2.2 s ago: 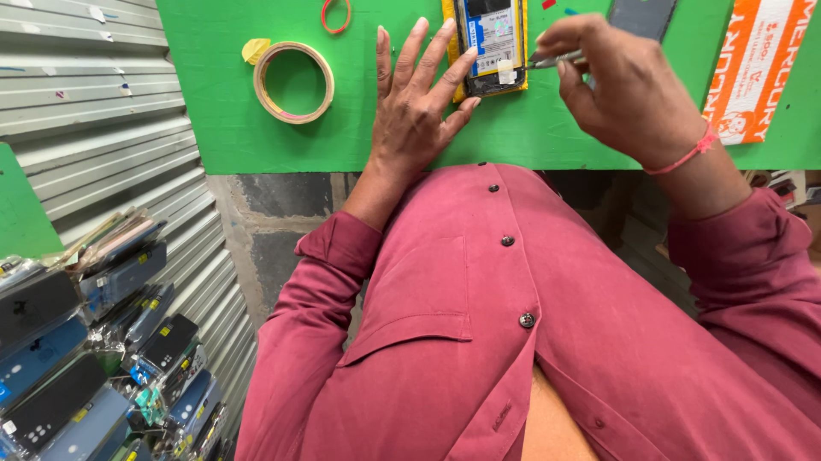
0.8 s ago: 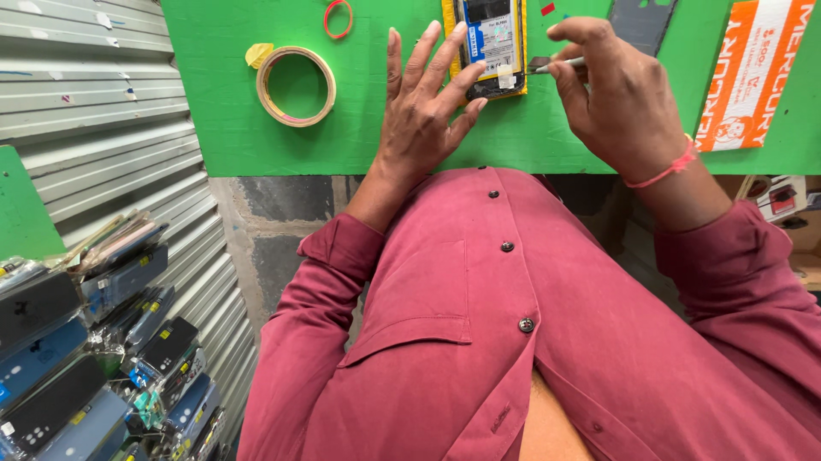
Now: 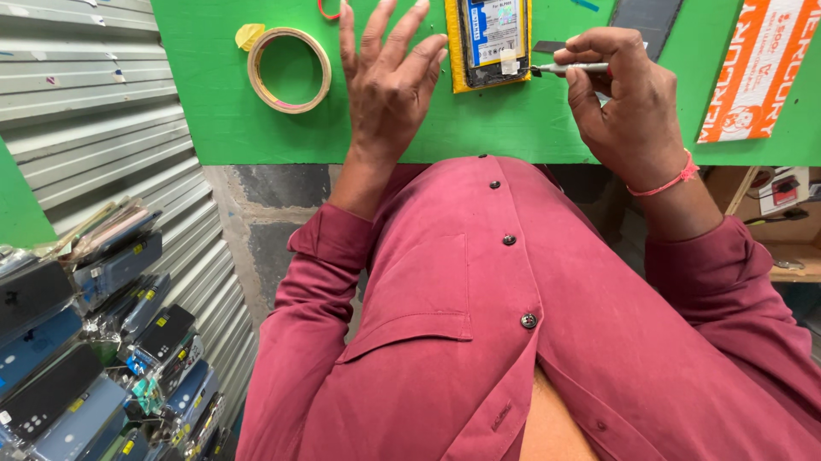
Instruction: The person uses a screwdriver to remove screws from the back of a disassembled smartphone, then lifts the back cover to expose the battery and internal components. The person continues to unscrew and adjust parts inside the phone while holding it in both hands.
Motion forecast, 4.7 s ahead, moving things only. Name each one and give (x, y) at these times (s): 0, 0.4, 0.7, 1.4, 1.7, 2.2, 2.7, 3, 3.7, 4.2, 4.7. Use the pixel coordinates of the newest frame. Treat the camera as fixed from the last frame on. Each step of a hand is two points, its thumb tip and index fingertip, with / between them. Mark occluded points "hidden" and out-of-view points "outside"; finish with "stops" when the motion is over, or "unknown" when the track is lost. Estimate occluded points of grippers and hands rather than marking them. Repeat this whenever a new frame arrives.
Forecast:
silver screwdriver with red cap: (580, 68) (576, 72) (569, 72) (555, 71) (552, 75) (554, 76) (567, 73) (562, 67) (548, 66) (543, 63) (538, 60)
left hand: (442, 52)/(440, 38) (438, 54)/(438, 26) (486, 88)/(479, 33) (486, 93)/(479, 34) (486, 93)/(480, 33) (482, 94)/(479, 34) (490, 97)/(491, 48) (482, 81)/(478, 69) (457, 80)/(455, 39) (477, 93)/(471, 42) (482, 93)/(473, 44)
right hand: (569, 68)/(585, 46) (561, 71)/(575, 51) (548, 96)/(539, 82) (547, 72)/(556, 48) (547, 76)/(549, 57) (553, 70)/(555, 52) (564, 73)/(577, 48) (558, 68)/(572, 47) (538, 62)/(548, 46) (512, 73)/(517, 63) (521, 73)/(522, 48)

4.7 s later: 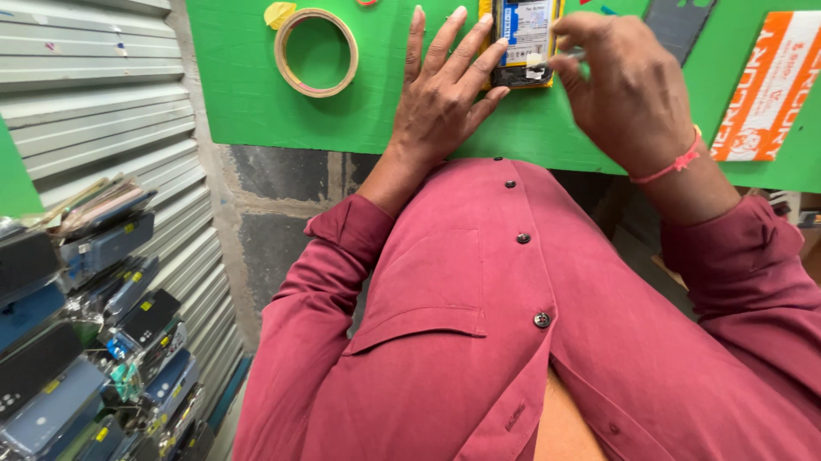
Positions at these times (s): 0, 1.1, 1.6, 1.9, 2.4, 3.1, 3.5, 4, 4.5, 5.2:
silver screwdriver with red cap: (570, 56) (577, 60) (583, 67) (570, 81) (564, 83) (551, 72) (544, 74) (552, 72) (574, 73) (565, 75)
left hand: (503, 90)/(500, 39) (506, 85)/(501, 42) (489, 63)/(486, 54) (448, 54)/(450, 34) (489, 89)/(488, 39) (501, 88)/(503, 40) (503, 89)/(504, 40) (504, 89)/(504, 40) (503, 92)/(507, 55) (502, 88)/(503, 69)
right hand: (551, 69)/(556, 43) (562, 61)/(570, 24) (572, 64)/(594, 33) (558, 76)/(575, 49) (545, 80)/(558, 63) (542, 82)/(553, 61) (538, 93)/(544, 66) (540, 81)/(544, 49) (560, 75)/(577, 46) (553, 74)/(565, 55)

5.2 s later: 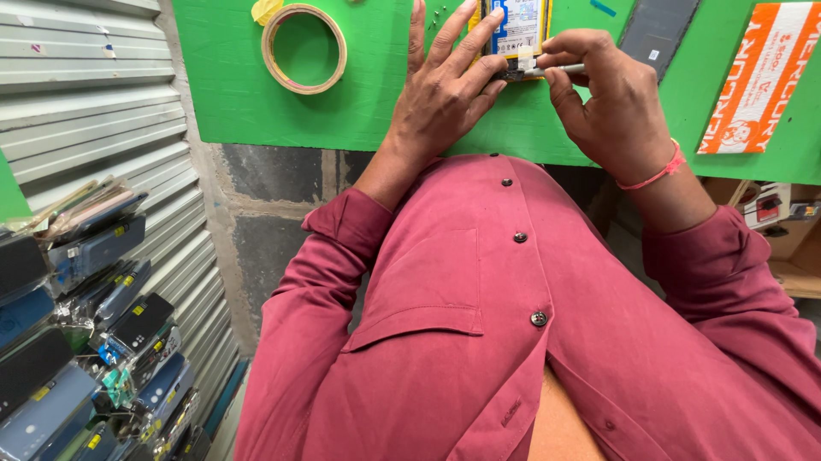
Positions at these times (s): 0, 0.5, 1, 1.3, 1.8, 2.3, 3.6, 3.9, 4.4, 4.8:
silver screwdriver with red cap: (559, 69) (562, 69) (566, 70) (562, 69) (567, 68) (546, 63) hidden (513, 59) (524, 53) (510, 63)
left hand: (497, 83)/(498, 65) (496, 84)/(499, 60) (498, 88)/(503, 62) (497, 86)/(501, 62) (501, 80)/(497, 69) (442, 55)/(450, 31) (497, 85)/(494, 19) stops
right hand: (548, 68)/(559, 49) (532, 82)/(532, 63) (554, 71)/(571, 45) (548, 69)/(562, 49) (551, 66)/(574, 43) (533, 65)/(543, 42) (506, 75)/(504, 56) (511, 68)/(509, 48) stops

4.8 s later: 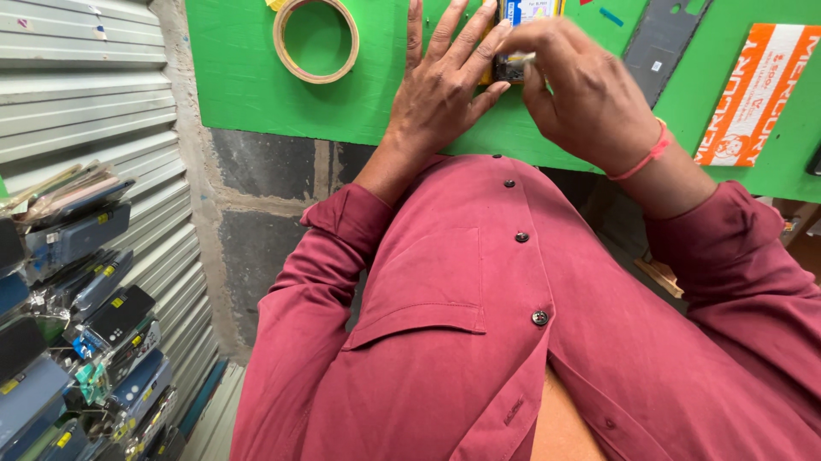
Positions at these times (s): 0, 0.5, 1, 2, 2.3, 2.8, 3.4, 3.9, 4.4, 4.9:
silver screwdriver with red cap: (522, 59) (546, 59) (559, 59) (529, 64) (520, 65) (526, 59) (530, 60) (533, 60) (567, 63) (627, 42)
left hand: (508, 86)/(506, 17) (507, 88)/(506, 17) (476, 54)/(476, 38) (500, 86)/(505, 20) (499, 84)/(504, 23) (500, 86)/(504, 21) (502, 86)/(506, 23) (503, 86)/(507, 21) (500, 86)/(508, 33) (470, 51)/(471, 38)
right hand: (524, 62)/(526, 40) (533, 63)/(540, 36) (546, 61)/(561, 38) (515, 80)/(522, 72) (520, 79)/(519, 57) (517, 76)/(520, 53) (518, 81)/(521, 55) (523, 70)/(525, 38) (551, 64)/(567, 36) (636, 41)/(661, 3)

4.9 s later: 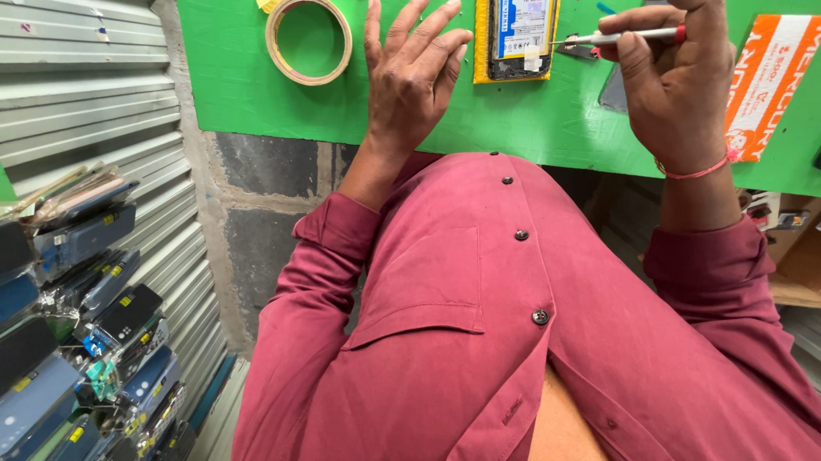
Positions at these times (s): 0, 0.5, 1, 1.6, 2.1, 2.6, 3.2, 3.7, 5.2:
silver screwdriver with red cap: (621, 37) (621, 43) (618, 43) (629, 41) (623, 40) (622, 19) (628, 13) (635, 7) (635, 7)
left hand: (464, 49)/(465, 35) (442, 33)/(443, 10) (447, 36)/(442, 16) (432, 31)/(434, 20) outside/(414, 26) (420, 23)/outside (419, 22)/(428, 9) (492, 48)/(503, 23) (510, 80)/(505, 15)
right hand: (630, 36)/outside (638, 24)/(650, 4) (634, 11)/(641, 12) (647, 9)/(647, 17) (648, 7)/(649, 20) outside/(660, 14) (587, 25)/(598, 11) (568, 43)/(570, 39) (547, 59)/(533, 68)

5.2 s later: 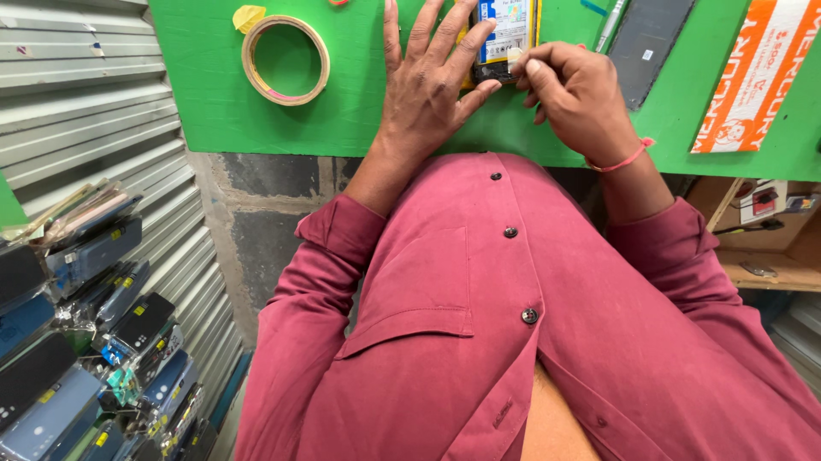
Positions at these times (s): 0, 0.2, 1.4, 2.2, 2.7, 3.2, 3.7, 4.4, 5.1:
small flat metal pry blade: hidden (531, 58) (518, 83) hidden hidden hidden hidden hidden hidden
small white sticker: (514, 58) (514, 58) (513, 65) (521, 43) (515, 37) stops
left hand: (496, 85)/(486, 20) (496, 87)/(487, 21) (495, 88)/(491, 28) (493, 87)/(489, 27) (493, 87)/(491, 28) (494, 88)/(485, 18) (494, 87)/(481, 13) (467, 46)/(469, 8) (482, 49)/outside
right hand: (531, 64)/(518, 72) (550, 46)/(540, 45) (529, 64)/(537, 58) (534, 48)/(545, 43) (527, 29)/(532, 31) (515, 30)/(536, 21) (513, 38)/(550, 16) (537, 16)/(544, 2) (532, 13)/(534, 3)

